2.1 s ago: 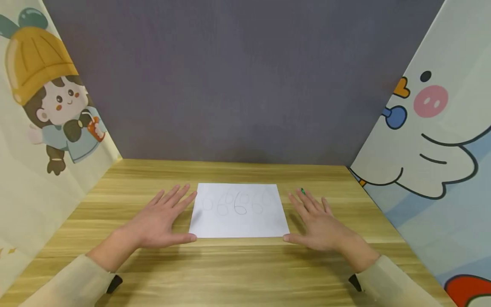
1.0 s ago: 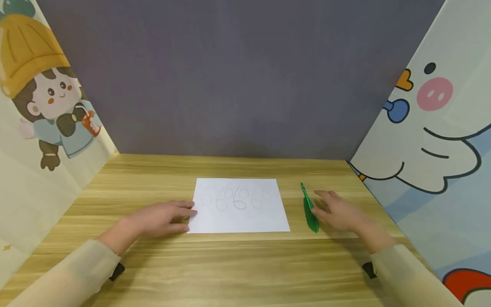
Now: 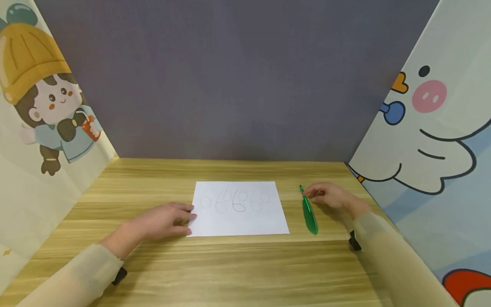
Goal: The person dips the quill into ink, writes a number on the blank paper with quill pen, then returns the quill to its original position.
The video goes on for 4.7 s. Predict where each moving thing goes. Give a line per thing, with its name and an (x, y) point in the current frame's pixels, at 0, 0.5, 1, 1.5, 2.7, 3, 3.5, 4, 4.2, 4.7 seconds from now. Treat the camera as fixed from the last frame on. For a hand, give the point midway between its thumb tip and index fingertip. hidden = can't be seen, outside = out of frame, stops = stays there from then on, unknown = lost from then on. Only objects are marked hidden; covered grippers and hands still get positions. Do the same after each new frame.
green feather quill pen: (308, 211) (303, 209) (294, 202) (292, 198) (294, 179) (302, 181) (317, 182) (313, 183) (311, 185) (296, 194)
right hand: (311, 199) (308, 201) (312, 203) (312, 203) (311, 197) (312, 195) (310, 193) (300, 190) (296, 194) (278, 202)

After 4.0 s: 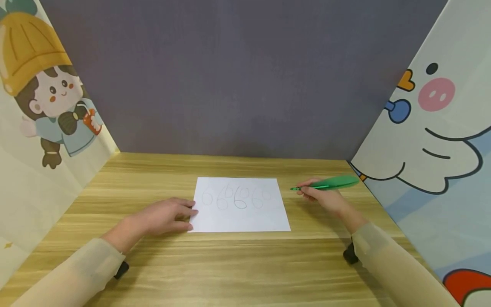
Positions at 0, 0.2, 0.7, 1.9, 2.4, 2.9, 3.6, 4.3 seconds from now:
green feather quill pen: (325, 184) (323, 186) (305, 193) (281, 195) (279, 195) stops
right hand: (302, 188) (298, 192) (280, 199) (259, 205) (258, 204) (259, 203) (258, 204) (256, 207)

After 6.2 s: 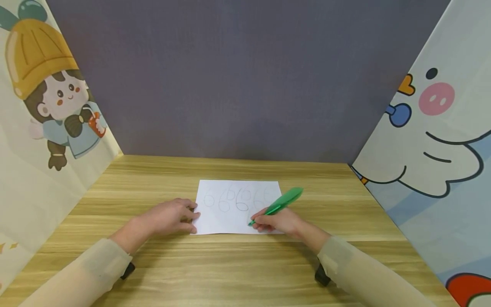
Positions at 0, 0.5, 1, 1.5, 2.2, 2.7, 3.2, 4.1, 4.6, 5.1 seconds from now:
green feather quill pen: (275, 206) (277, 207) (279, 208) (281, 207) (287, 206) (289, 205) (289, 202) (285, 199) (281, 198) (276, 197)
right hand: (255, 222) (257, 223) (260, 225) (262, 225) (268, 223) (270, 221) (268, 217) (265, 213) (262, 211) (257, 211)

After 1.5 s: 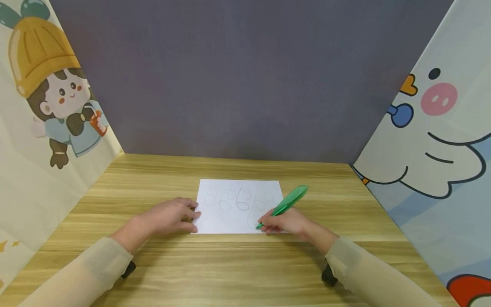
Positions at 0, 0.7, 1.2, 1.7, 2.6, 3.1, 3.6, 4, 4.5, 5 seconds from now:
green feather quill pen: (282, 207) (288, 205) (290, 204) (290, 202) (287, 199) (283, 198) (278, 197) (277, 198) (275, 199) (273, 200)
right hand: (263, 224) (269, 223) (271, 220) (270, 217) (266, 213) (263, 211) (258, 210) (257, 212) stops

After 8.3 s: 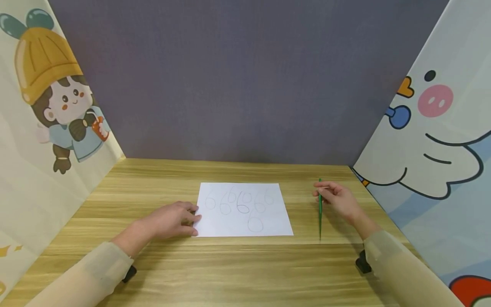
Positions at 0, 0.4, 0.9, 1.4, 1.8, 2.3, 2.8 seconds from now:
green feather quill pen: (320, 209) (318, 213) (313, 214) (311, 219) stops
right hand: (320, 187) (317, 191) (312, 194) (308, 200) (306, 203) (306, 203) (311, 197)

